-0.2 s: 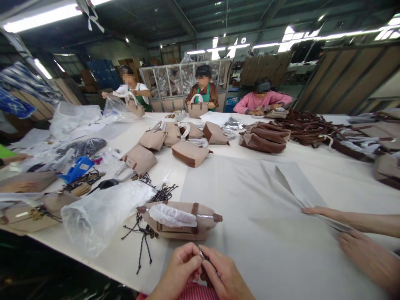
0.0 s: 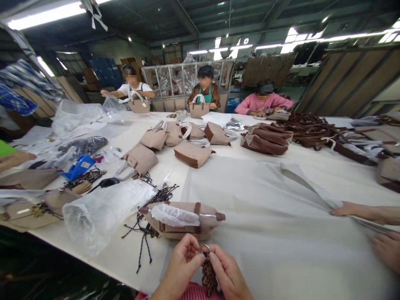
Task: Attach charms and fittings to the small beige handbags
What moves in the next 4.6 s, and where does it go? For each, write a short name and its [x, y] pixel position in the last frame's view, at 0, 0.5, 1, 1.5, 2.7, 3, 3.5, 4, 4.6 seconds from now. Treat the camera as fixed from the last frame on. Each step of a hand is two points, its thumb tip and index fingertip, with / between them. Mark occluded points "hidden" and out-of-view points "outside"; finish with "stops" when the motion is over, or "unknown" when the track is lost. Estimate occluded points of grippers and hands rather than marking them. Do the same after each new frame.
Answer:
leopard-print charm with metal ring and braided cord: [209, 272] [208, 275] [212, 268] [219, 260] [199, 246] [192, 250] [190, 255] [194, 258] [198, 251]
left hand: [204, 257]/[197, 255] [204, 250]/[197, 259] [206, 241]/[200, 254] [201, 220]/[197, 220] [182, 213]/[187, 220] [178, 215]/[184, 223] [176, 215]/[181, 222] [178, 217]/[182, 225] [178, 217]/[183, 225]
right hand: [209, 254]/[200, 258] [205, 266]/[201, 256] [208, 258]/[206, 256] [212, 248]/[213, 247] [189, 235]/[191, 234] [185, 234]/[189, 235] [184, 240]/[186, 239] [187, 242]/[191, 245] [191, 239]/[192, 245]

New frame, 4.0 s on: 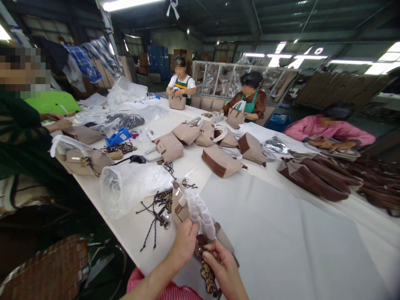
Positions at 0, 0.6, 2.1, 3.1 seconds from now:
small beige handbag with white-wrapped handles: [199, 223] [194, 222] [201, 209] [198, 212]
leopard-print charm with metal ring and braided cord: [208, 272] [214, 268] [206, 251] [210, 233]
left hand: [199, 221]/[200, 230] [201, 221]/[201, 231] [198, 222]/[197, 221] [202, 221]/[212, 213]
right hand: [204, 252]/[204, 255] [208, 250]/[207, 256] [207, 233]/[207, 230] [223, 222]/[217, 220]

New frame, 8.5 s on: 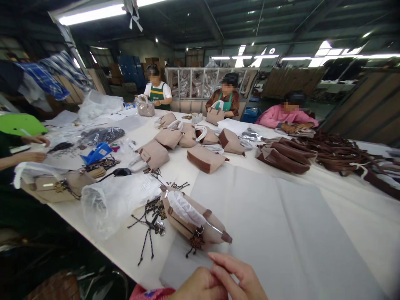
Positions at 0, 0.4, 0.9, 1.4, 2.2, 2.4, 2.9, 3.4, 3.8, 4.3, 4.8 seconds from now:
small beige handbag with white-wrapped handles: [193, 221] [190, 217] [190, 215] [190, 216] [190, 215] [190, 215] [190, 215] [191, 213] stops
leopard-print charm with metal ring and braided cord: [197, 241] [197, 236] [201, 230] [199, 230] [198, 231] [198, 232] [199, 234] [202, 241] [203, 240] [203, 237] [209, 236]
left hand: [234, 293]/outside [198, 244]/[195, 232] [198, 235]/[201, 233] [198, 236]/[198, 235] [201, 238]/[198, 237] [199, 238]/[198, 237] [195, 237]/[195, 237] [200, 230]/[199, 233] [201, 225]/[202, 231] [205, 226]/[206, 234] [201, 223]/[200, 222]
right hand: [216, 270]/[207, 262] [211, 244]/[212, 249] [211, 232]/[206, 234] [210, 233]/[206, 235] [206, 234]/[203, 240] [207, 234]/[204, 240] [207, 235]/[203, 240] [208, 232]/[204, 236] [207, 231]/[204, 235] [206, 232]/[202, 227] [209, 232]/[203, 231]

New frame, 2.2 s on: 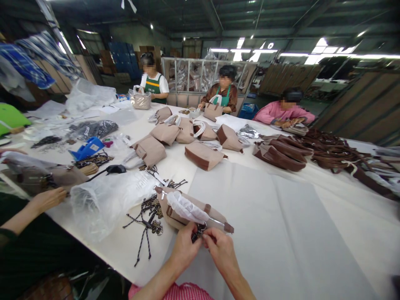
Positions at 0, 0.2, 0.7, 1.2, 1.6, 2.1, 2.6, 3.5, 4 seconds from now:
leopard-print charm with metal ring and braided cord: [198, 233] [198, 234] [199, 236] [203, 243] [203, 242] [205, 241] [210, 239] [208, 233] [207, 234]
left hand: [200, 239]/[197, 237] [198, 239]/[197, 237] [194, 238]/[194, 237] [200, 230]/[198, 233] [201, 226]/[202, 231] [206, 228]/[206, 235] [201, 224]/[199, 223] [200, 218]/[201, 224] [200, 217]/[200, 221]
right hand: [206, 235]/[203, 240] [207, 235]/[203, 240] [206, 236]/[203, 241] [207, 232]/[203, 236] [207, 231]/[203, 235] [206, 233]/[202, 228] [209, 234]/[203, 233] [213, 223]/[209, 225] [216, 228]/[210, 229]

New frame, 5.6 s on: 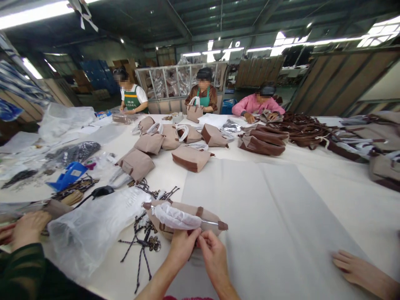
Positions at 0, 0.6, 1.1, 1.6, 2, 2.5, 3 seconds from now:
leopard-print charm with metal ring and braided cord: hidden [191, 241] [195, 243] [190, 239] [193, 238] [195, 236] [192, 232]
left hand: [199, 230]/[199, 234] [198, 228]/[195, 234] [198, 225]/[194, 225] unknown
right hand: [200, 234]/[198, 242] [198, 231]/[196, 237] [197, 229]/[197, 234] [198, 229]/[197, 231] [204, 230]/[202, 234] [203, 226]/[203, 233] [201, 225]/[201, 232]

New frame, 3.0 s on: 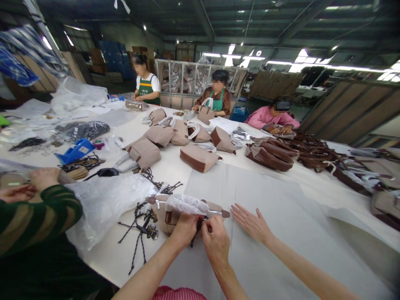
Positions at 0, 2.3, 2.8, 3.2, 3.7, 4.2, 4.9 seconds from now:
leopard-print charm with metal ring and braided cord: [199, 227] [211, 237] stops
left hand: [198, 217]/[205, 220] [207, 211]/[205, 215] [204, 214]/[200, 217] unknown
right hand: [206, 221]/[205, 228] [206, 218]/[201, 216] [205, 218]/[201, 217] [212, 211]/[209, 219] [217, 219]/[213, 224] [218, 220]/[213, 219] [223, 222]/[216, 221]

